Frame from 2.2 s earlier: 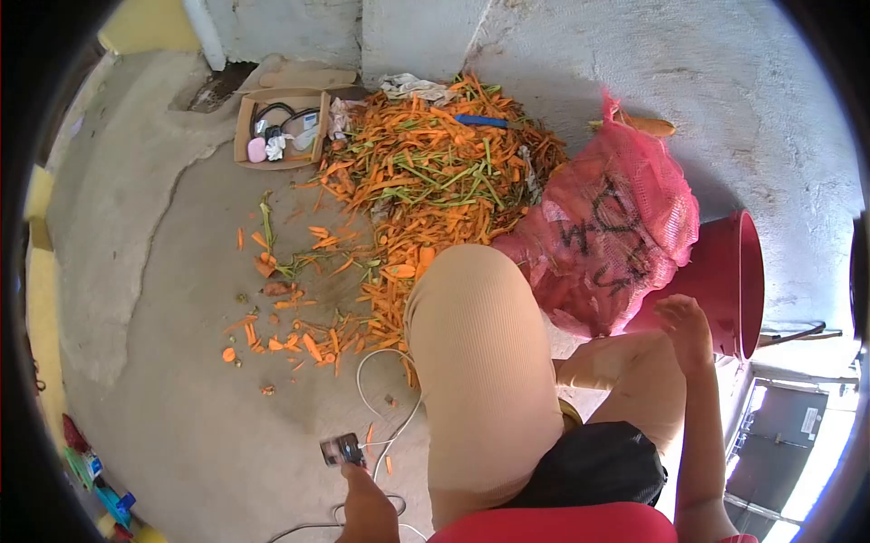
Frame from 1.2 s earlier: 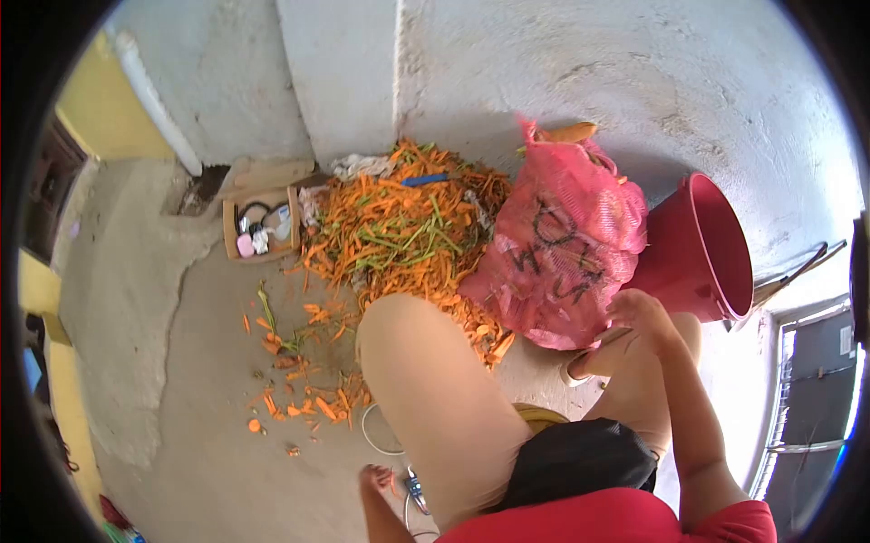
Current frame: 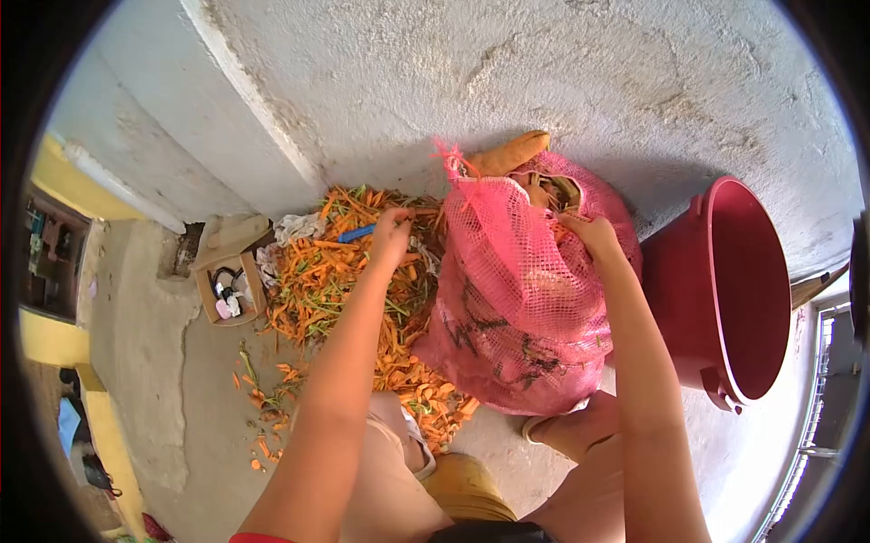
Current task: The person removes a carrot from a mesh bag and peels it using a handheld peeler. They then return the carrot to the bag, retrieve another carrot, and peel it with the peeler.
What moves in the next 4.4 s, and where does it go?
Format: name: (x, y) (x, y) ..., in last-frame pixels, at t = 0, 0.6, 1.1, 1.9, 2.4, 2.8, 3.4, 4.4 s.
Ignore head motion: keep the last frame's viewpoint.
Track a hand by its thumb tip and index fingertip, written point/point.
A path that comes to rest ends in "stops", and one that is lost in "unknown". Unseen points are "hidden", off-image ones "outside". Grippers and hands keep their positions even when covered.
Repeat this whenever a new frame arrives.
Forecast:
large carrot: (508, 153) (508, 153) (508, 153) (492, 138) (662, 238) outside outside (445, 535)
blue-handled knife: (360, 232) (360, 232) (374, 228) (369, 222) (347, 332) (418, 462) (477, 533) hidden
orange plastic peeler: (561, 229) (565, 149) (551, 142) (528, 130) (743, 286) outside outside (531, 469)
left hand: (405, 217)/(407, 211) (337, 265)/(342, 265) (363, 245)/(361, 227) (360, 206)/(364, 204) (341, 307)/(371, 294) (419, 474)/(434, 450) outside outside/(466, 532)
right hand: (565, 220)/(568, 227) (549, 156)/(560, 160) (526, 137)/(554, 149) (503, 126)/(522, 108) (755, 208)/(780, 151) outside/(694, 508) outside (554, 475)/(552, 465)

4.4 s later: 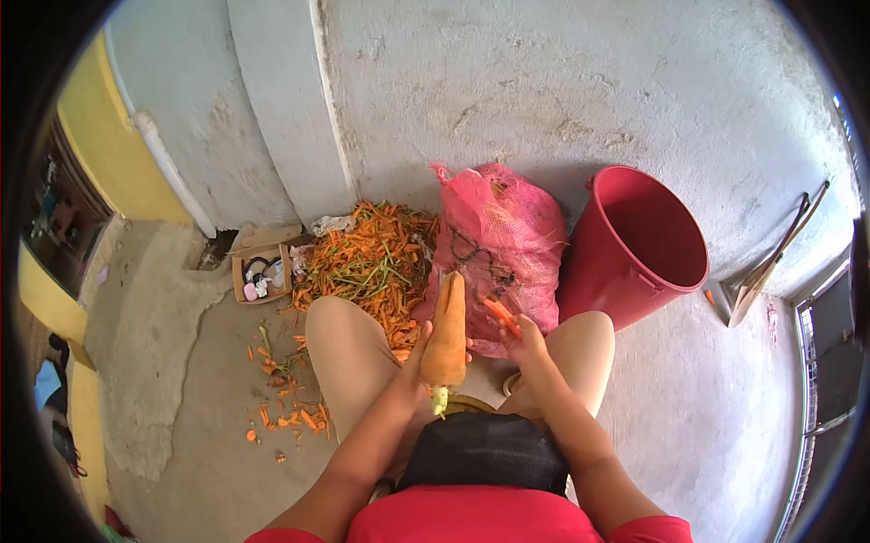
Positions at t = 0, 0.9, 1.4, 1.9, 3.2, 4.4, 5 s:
large carrot: (446, 337) (457, 350) (440, 323) (430, 324) (441, 326) (457, 327) (443, 310)
blue-handled knife: hidden (487, 279) (506, 296) (508, 324) (528, 303) (518, 268) (486, 249)
orange plastic peeler: (502, 316) (463, 283) (474, 263) (463, 313) (492, 283) (495, 295) (460, 278)
left hand: (423, 321)/(460, 323) (437, 326)/(480, 346) (422, 309)/(458, 299) (420, 310)/(443, 301) (430, 314)/(451, 298) (436, 308)/(465, 312) (427, 292)/(456, 296)
right hand: (518, 318)/(516, 315) (492, 285)/(471, 290) (495, 276)/(494, 267) (494, 317)/(482, 320) (512, 290)/(511, 296) (508, 273)/(496, 264) (464, 254)/(462, 260)

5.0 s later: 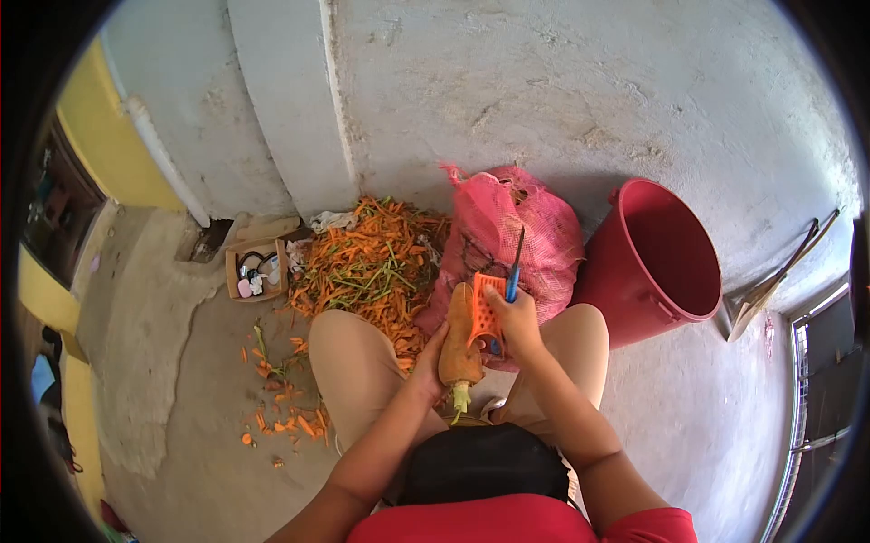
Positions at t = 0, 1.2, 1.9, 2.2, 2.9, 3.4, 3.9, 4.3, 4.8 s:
large carrot: (459, 339) (383, 292) (414, 295) (394, 277) (396, 282) (395, 283) (381, 283) (381, 285) (392, 286)
blue-handled knife: (513, 278) (449, 323) (473, 322) (480, 322) (464, 305) (463, 303) (449, 312) (444, 309) (442, 301)
orange plastic peeler: (484, 312) (428, 355) (447, 346) (464, 339) (454, 345) (453, 346) (435, 346) (429, 344) (433, 338)
left hand: (445, 323)/(475, 327) (387, 290)/(390, 277) (410, 290)/(415, 277) (372, 260)/(399, 260) (379, 266)/(401, 271) (378, 271)/(392, 272) (375, 274)/(384, 270) (371, 276)/(381, 273) (377, 276)/(391, 274)
right hand: (490, 286)/(486, 292) (432, 337)/(436, 347) (440, 309)/(436, 309) (465, 323)/(463, 329) (445, 320)/(439, 316) (444, 320)/(441, 322) (437, 325)/(442, 334) (430, 322)/(439, 332) (440, 316)/(448, 318)

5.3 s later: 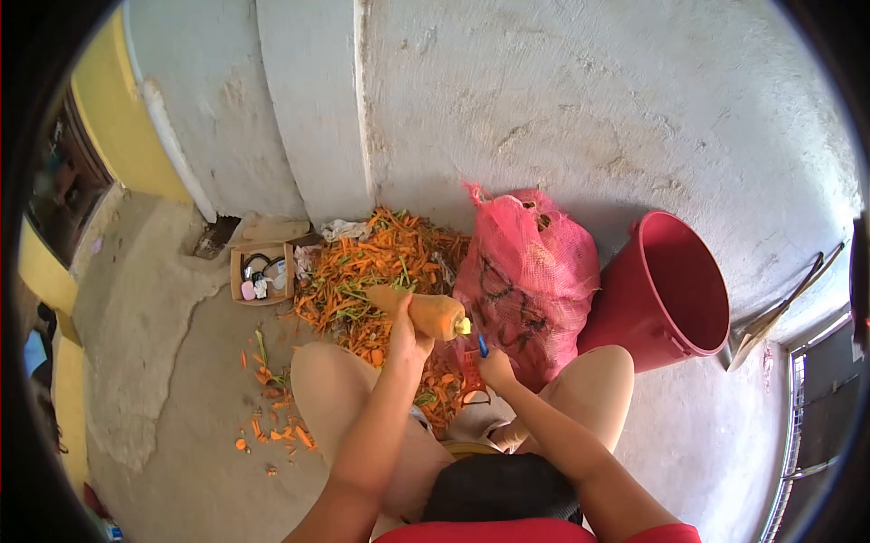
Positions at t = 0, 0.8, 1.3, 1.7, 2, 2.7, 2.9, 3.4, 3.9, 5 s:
large carrot: (421, 310) (467, 329) (472, 354) (465, 355) (459, 344) (469, 343) (457, 339) (455, 332) (460, 357) (462, 365)
blue-handled knife: (481, 342) (578, 281) (502, 306) (486, 284) (479, 264) (588, 227) (562, 254) (543, 276) (504, 294) (480, 301)
orange plastic peeler: (470, 375) (535, 308) (476, 337) (466, 326) (462, 308) (556, 245) (534, 267) (507, 298) (477, 320) (461, 335)
left hand: (405, 293)/(421, 296) (450, 304)/(484, 313) (464, 313)/(486, 313) (450, 304)/(475, 306) (445, 301)/(472, 308) (468, 321)/(480, 333) (466, 325)/(457, 320) (444, 301)/(471, 310) (457, 310)/(483, 322) (460, 316)/(478, 317)
right hand: (479, 354)/(483, 358) (550, 276)/(548, 285) (485, 309)/(495, 308) (477, 293)/(486, 292) (470, 276)/(482, 274) (573, 225)/(578, 235) (536, 252)/(542, 251) (517, 280)/(518, 279) (491, 296)/(503, 285) (468, 309)/(483, 294)

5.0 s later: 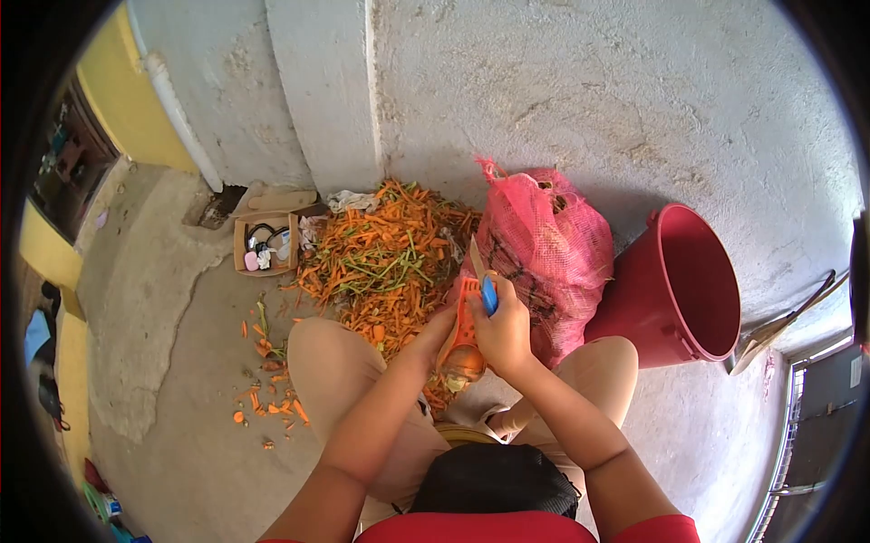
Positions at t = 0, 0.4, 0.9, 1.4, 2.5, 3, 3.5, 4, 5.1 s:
large carrot: (464, 353) (466, 342) (465, 331) (468, 328) (461, 339) (470, 340) (462, 324) (460, 354) (464, 345)
blue-handled knife: (487, 288) (509, 245) (563, 234) (537, 262) (494, 268) (578, 233) (561, 283) (500, 298) (517, 262)
orange plastic peeler: (464, 323) (488, 273) (539, 249) (507, 273) (467, 302) (550, 248) (531, 297) (469, 318) (488, 286)
left hand: (464, 300)/(484, 302) (463, 303)/(487, 324) (485, 329)/(477, 311) (466, 302)/(486, 308) (454, 294)/(480, 303) (475, 320)/(484, 323) (455, 301)/(475, 311) (458, 306)/(486, 312) (461, 310)/(484, 325)
right hand: (473, 295)/(490, 281) (495, 253)/(510, 245) (544, 237)/(556, 238) (506, 266)/(517, 255) (481, 277)/(493, 267) (564, 233)/(570, 239) (542, 282)/(550, 275) (474, 298)/(487, 288) (501, 268)/(509, 263)

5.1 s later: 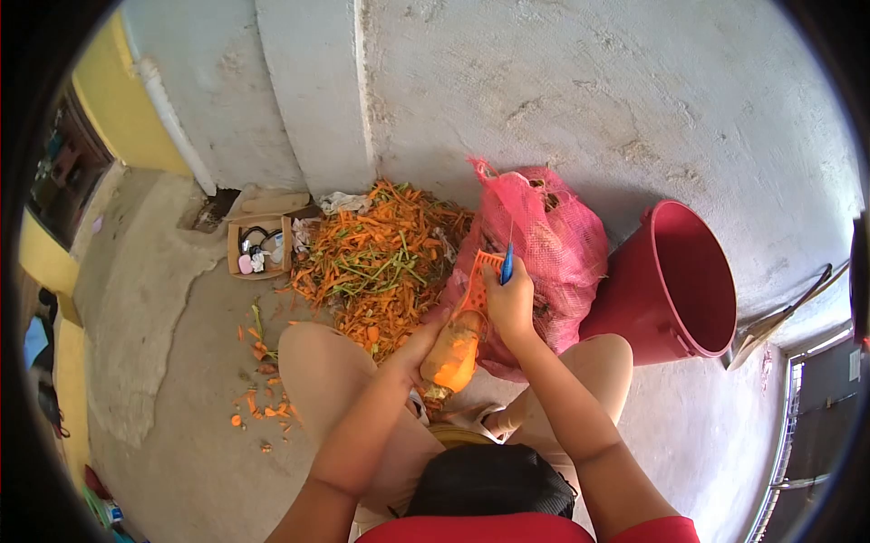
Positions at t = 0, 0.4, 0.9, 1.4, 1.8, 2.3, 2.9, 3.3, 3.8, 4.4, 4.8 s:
large carrot: (455, 346) (462, 332) (441, 295) (457, 299) (470, 332) (464, 347) (463, 347) (451, 343) (449, 321) (467, 357) (462, 331)
blue-handled knife: (507, 262) (580, 233) (565, 287) (559, 300) (559, 275) (522, 285) (499, 301) (482, 271) (566, 241) (520, 272) (571, 241)
orange plastic peeler: (478, 286) (549, 245) (534, 304) (541, 309) (519, 304) (490, 300) (469, 324) (456, 300) (534, 254) (492, 291) (535, 256)
left hand: (451, 311)/(475, 325) (449, 304)/(476, 320) (405, 281)/(449, 276) (409, 282)/(465, 279) (461, 306)/(491, 319) (459, 311)/(488, 329) (454, 303)/(477, 313) (447, 297)/(472, 311) (459, 328)/(440, 309) (467, 361)/(487, 326) (456, 311)/(479, 324)
right hand: (491, 268)/(499, 263) (564, 230)/(569, 240) (546, 285)/(542, 288) (544, 292)/(535, 296) (530, 277)/(528, 280) (506, 284)/(515, 281) (479, 301)/(489, 292) (476, 276)/(487, 270) (542, 236)/(544, 239) (505, 271)/(516, 263) (546, 238)/(551, 242)

